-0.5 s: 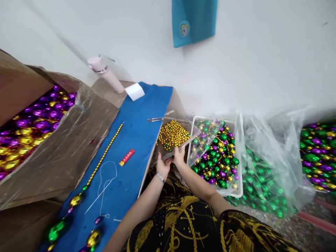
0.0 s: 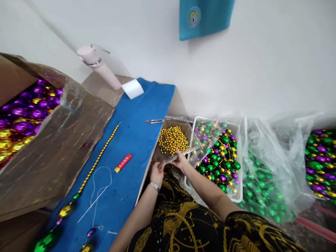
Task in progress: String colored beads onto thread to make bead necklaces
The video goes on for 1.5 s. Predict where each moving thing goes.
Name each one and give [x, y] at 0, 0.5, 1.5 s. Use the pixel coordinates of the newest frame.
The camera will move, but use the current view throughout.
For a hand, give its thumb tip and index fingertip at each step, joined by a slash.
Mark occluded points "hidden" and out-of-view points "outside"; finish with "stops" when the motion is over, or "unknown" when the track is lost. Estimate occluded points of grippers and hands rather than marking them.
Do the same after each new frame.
clear plastic tray of small gold beads: [177, 141] [181, 129] [178, 129]
right hand: [176, 149]/[176, 149] [172, 140]/[173, 138] [173, 139]/[175, 140]

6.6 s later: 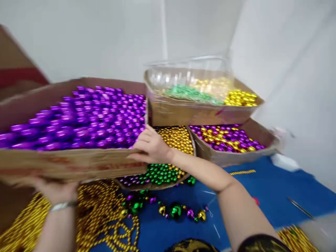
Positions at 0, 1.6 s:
cardboard box of purple beads with red lettering: [74, 133] [108, 126]
left hand: [25, 177]/[55, 158] [78, 150]/[91, 141]
right hand: [127, 159]/[135, 151] [109, 113]/[119, 112]

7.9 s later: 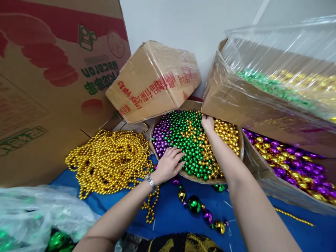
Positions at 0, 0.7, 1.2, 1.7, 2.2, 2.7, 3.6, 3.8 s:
left hand: [184, 163]/[185, 154] [190, 171]/[190, 161] [190, 171]/[187, 161] [188, 170]/[187, 162] [182, 156]/[182, 151] [177, 137]/[178, 132] [181, 133]/[181, 130] [180, 133]/[181, 131]
right hand: [203, 112]/[202, 115] [190, 115]/[194, 114] [188, 116]/[193, 115] [184, 118]/[190, 114] [177, 138]/[180, 133] [182, 136]/[181, 132] [184, 136]/[181, 134] [187, 136]/[183, 134]

